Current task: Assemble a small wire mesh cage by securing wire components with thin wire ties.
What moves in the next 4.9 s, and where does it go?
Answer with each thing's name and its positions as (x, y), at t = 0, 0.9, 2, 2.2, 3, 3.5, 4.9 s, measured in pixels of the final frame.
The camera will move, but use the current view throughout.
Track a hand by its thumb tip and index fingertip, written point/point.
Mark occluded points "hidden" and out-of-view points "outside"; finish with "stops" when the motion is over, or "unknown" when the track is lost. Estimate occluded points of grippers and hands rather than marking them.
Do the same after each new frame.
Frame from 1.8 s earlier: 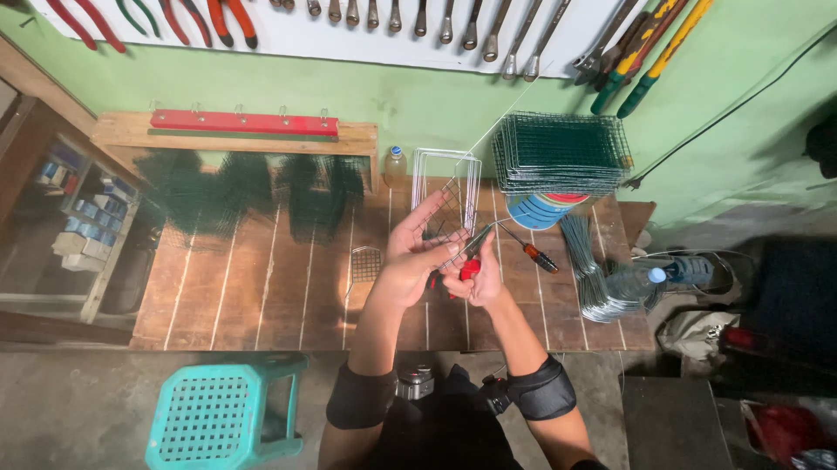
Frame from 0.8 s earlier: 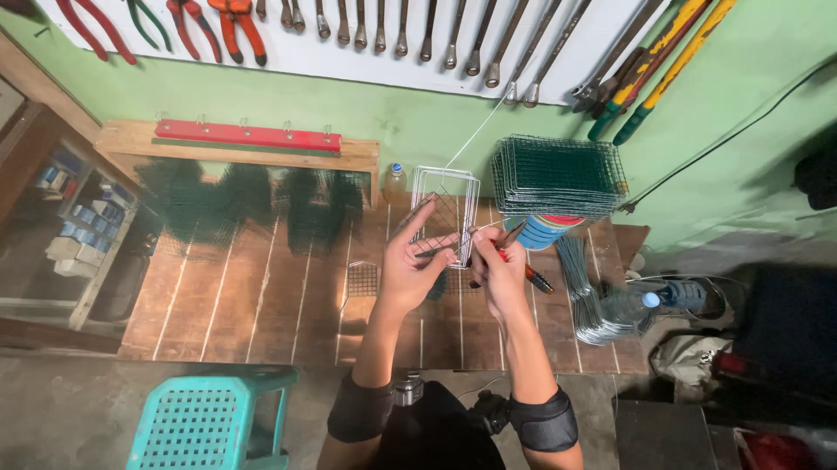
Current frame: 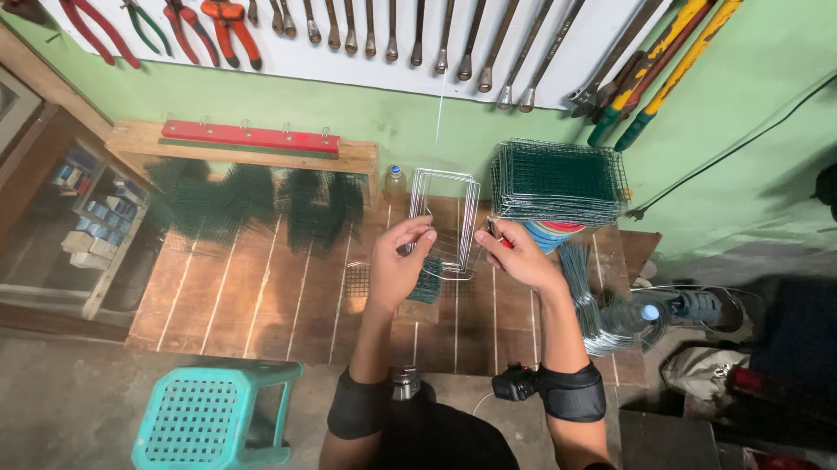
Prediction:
red-handled pliers: (501, 239) (547, 227) (542, 234) (544, 235) (522, 249) (513, 254) (520, 245)
small wire mesh panel: (434, 235) (449, 214) (460, 218) (463, 219) (452, 210) stops
long bent silver wire: (438, 196) (489, 246) (480, 249) (483, 250) (464, 237) stops
left hand: (432, 235)/(428, 217) (448, 223)/(443, 210) (474, 246)/(473, 231) (472, 247)/(472, 230) (457, 236)/(452, 220) stops
right hand: (477, 234)/(492, 248) (521, 220)/(525, 204) (524, 214)/(521, 209) (525, 216)/(523, 208) (494, 252)/(503, 229) (501, 260)/(492, 233) (504, 251)/(494, 234)

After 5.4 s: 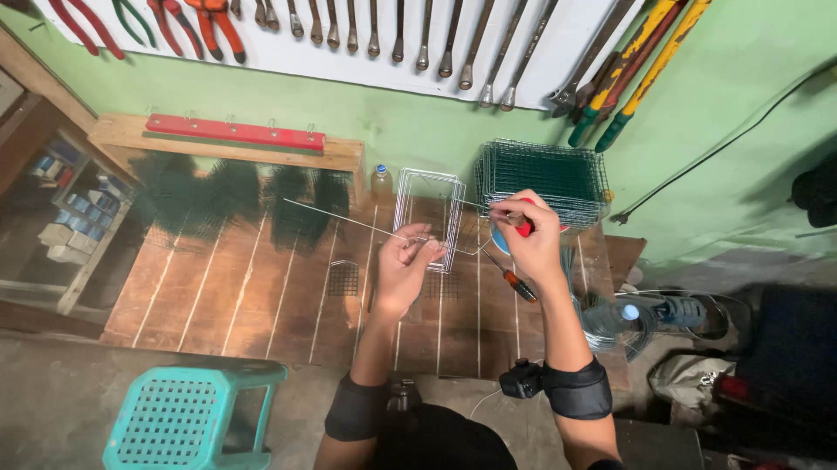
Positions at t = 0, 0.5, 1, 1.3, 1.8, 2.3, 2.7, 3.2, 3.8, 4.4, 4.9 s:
red-handled pliers: (519, 223) (509, 228) (486, 240) (483, 234) (465, 233) (440, 235) (434, 242) (440, 244) (437, 252) (434, 252) (426, 254)
small wire mesh panel: (430, 218) (425, 219) (431, 207) (429, 201) (419, 199) (408, 201) (401, 206) (409, 206) (410, 205) (413, 209) (399, 232)
long bent silver wire: (451, 249) (448, 252) (443, 229) (438, 228) (422, 226) (409, 228) (399, 234) (402, 232) (366, 188) (369, 193) (358, 225)
left hand: (432, 243)/(430, 227) (423, 243)/(416, 223) (446, 239)/(431, 210) (434, 233)/(430, 217) (418, 231)/(406, 212) (400, 229)/(394, 215) (398, 240)/(390, 226) (402, 235)/(394, 223) (418, 228)/(397, 216) (416, 231)/(410, 215) (409, 239)/(405, 226)
right hand: (499, 220)/(494, 207) (482, 225)/(486, 218) (469, 248)/(458, 233) (466, 246)/(454, 224) (451, 247)/(438, 228) (416, 240)/(430, 211) (410, 239)/(413, 242) (422, 236)/(420, 244) (433, 239)/(418, 243) (432, 240)/(423, 263) (422, 247)/(418, 263)

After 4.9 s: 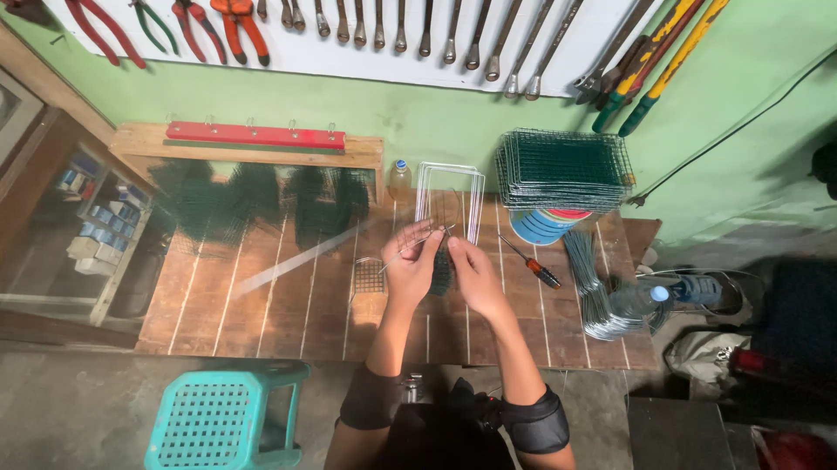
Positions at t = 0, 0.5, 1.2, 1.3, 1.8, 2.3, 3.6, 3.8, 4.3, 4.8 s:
red-handled pliers: (455, 248) (486, 233) (481, 236) (478, 239) (472, 255) (471, 255) (485, 243) (480, 248) (520, 236) (510, 228)
small wire mesh panel: (426, 227) (443, 209) (440, 211) (438, 211) (437, 215) (435, 210) (441, 205) (440, 205) (441, 220) (431, 219)
long bent silver wire: (386, 222) (401, 179) (394, 191) (394, 194) (389, 212) (393, 198) (401, 178) (401, 175) (488, 222) (473, 230)
left hand: (438, 234)/(431, 221) (446, 238)/(440, 213) (446, 241)/(439, 216) (446, 241)/(436, 216) (447, 240)/(434, 222) (440, 235)/(427, 216) (447, 236)/(436, 211) (446, 235)/(435, 209) (448, 249)/(435, 210) (405, 212)/(392, 190)
right hand: (452, 242)/(446, 258) (459, 250)/(478, 227) (459, 236)/(475, 235) (460, 238)/(476, 240) (461, 245)/(469, 258) (458, 248)/(474, 261) (463, 248)/(481, 247) (463, 246)/(483, 246) (505, 226)/(513, 225) (488, 221)/(484, 219)

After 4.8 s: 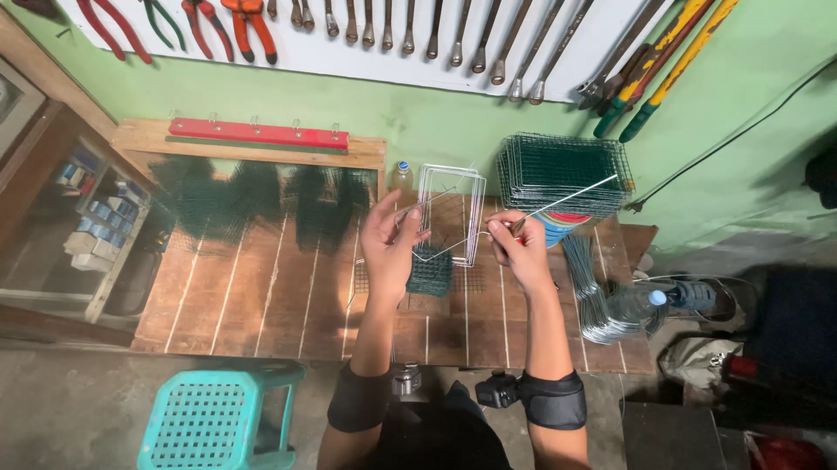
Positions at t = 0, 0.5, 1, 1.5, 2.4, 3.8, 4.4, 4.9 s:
red-handled pliers: (515, 232) (493, 244) (490, 248) (483, 254) (479, 251) (494, 224) (497, 225) (483, 230)
small wire mesh panel: (438, 222) (444, 200) (444, 202) (437, 200) (433, 201) (447, 208) (450, 209) (443, 209)
long bent silver wire: (479, 234) (459, 227) (459, 232) (458, 232) (463, 233) (466, 242) (469, 245) (462, 236)
left hand: (413, 214)/(400, 192) (454, 237)/(445, 209) (452, 236)/(447, 211) (448, 233)/(438, 211) (449, 234)/(438, 211) (460, 243)/(454, 215) (460, 244)/(454, 216) (452, 241)/(441, 213)
right hand: (493, 225)/(489, 224) (479, 229)/(481, 222) (479, 233)/(476, 227) (459, 244)/(460, 233) (459, 235)/(463, 228) (474, 252)/(485, 219) (473, 249)/(488, 221) (461, 234)/(472, 227)

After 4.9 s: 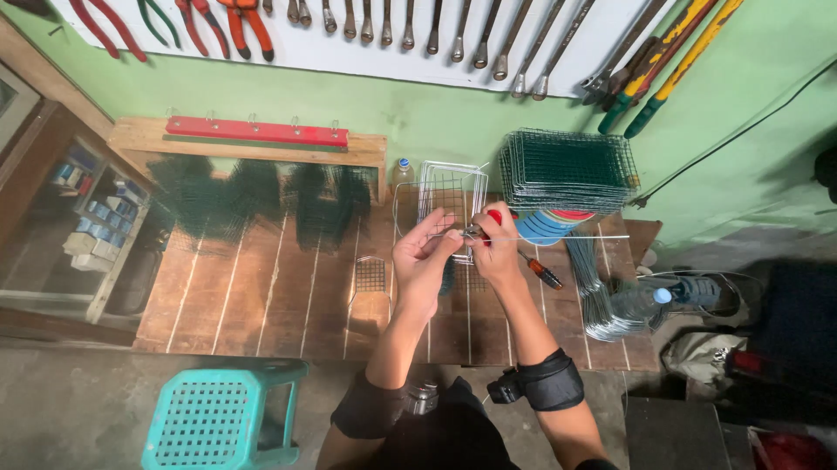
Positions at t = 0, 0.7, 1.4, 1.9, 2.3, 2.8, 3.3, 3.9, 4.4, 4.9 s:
red-handled pliers: (485, 226) (465, 253) (493, 232) (494, 235) (493, 242) (491, 245) (476, 248) (511, 231) (532, 239) (537, 242)
small wire mesh panel: (445, 205) (427, 212) (449, 208) (449, 201) (448, 204) (448, 216) (441, 207) (453, 175) (475, 184) (475, 189)
long bent silver wire: (464, 232) (456, 233) (467, 245) (467, 239) (469, 238) (469, 242) (465, 231) (484, 212) (506, 217) (508, 220)
left hand: (454, 237)/(442, 209) (447, 235)/(438, 218) (455, 240)/(450, 215) (459, 239)/(452, 214) (460, 241)/(457, 224) (462, 247)/(457, 234) (451, 235)/(446, 221) (470, 224)/(462, 185) (482, 225)/(477, 195) (485, 222)/(473, 202)
right hand: (463, 230)/(474, 222) (459, 242)/(445, 255) (471, 255)/(485, 229) (469, 246)/(489, 235) (473, 242)/(487, 242) (476, 251)/(484, 247) (465, 235)/(464, 244) (495, 217)/(492, 224) (522, 222)/(512, 219) (522, 225)/(515, 223)

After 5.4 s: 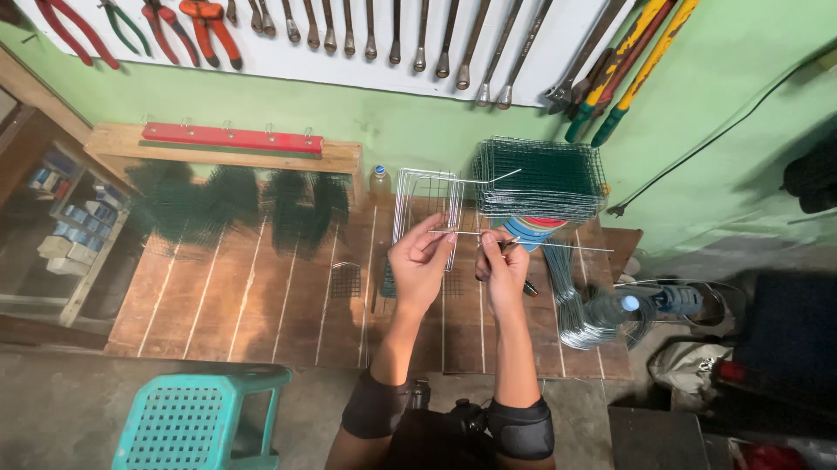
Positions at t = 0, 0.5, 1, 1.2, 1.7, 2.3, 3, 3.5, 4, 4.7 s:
red-handled pliers: (500, 251) (498, 252) (486, 260) (474, 256) (473, 257) (472, 257) (491, 249) (494, 252) (490, 252) (479, 250)
small wire mesh panel: (433, 202) (433, 211) (430, 210) (429, 208) (431, 208) (438, 221) (445, 214) (448, 222) (459, 220) (432, 210)
long bent silver wire: (468, 232) (467, 237) (464, 224) (463, 223) (462, 227) (464, 227) (470, 240) (472, 251) (478, 247) (465, 233)
left hand: (451, 238)/(442, 215) (447, 236)/(438, 224) (442, 232)/(437, 214) (448, 235)/(441, 217) (451, 235)/(441, 215) (453, 236)/(452, 225) (459, 243)/(454, 215) (462, 253)/(461, 226) (468, 248)/(462, 228) (449, 239)/(442, 218)
right hand: (489, 236)/(485, 239) (480, 239)/(475, 238) (470, 255)/(468, 261) (465, 246)/(458, 258) (468, 244)/(462, 265) (470, 238)/(465, 268) (468, 253)/(479, 238) (470, 257)/(482, 240) (468, 250)/(482, 252) (461, 246)/(471, 238)

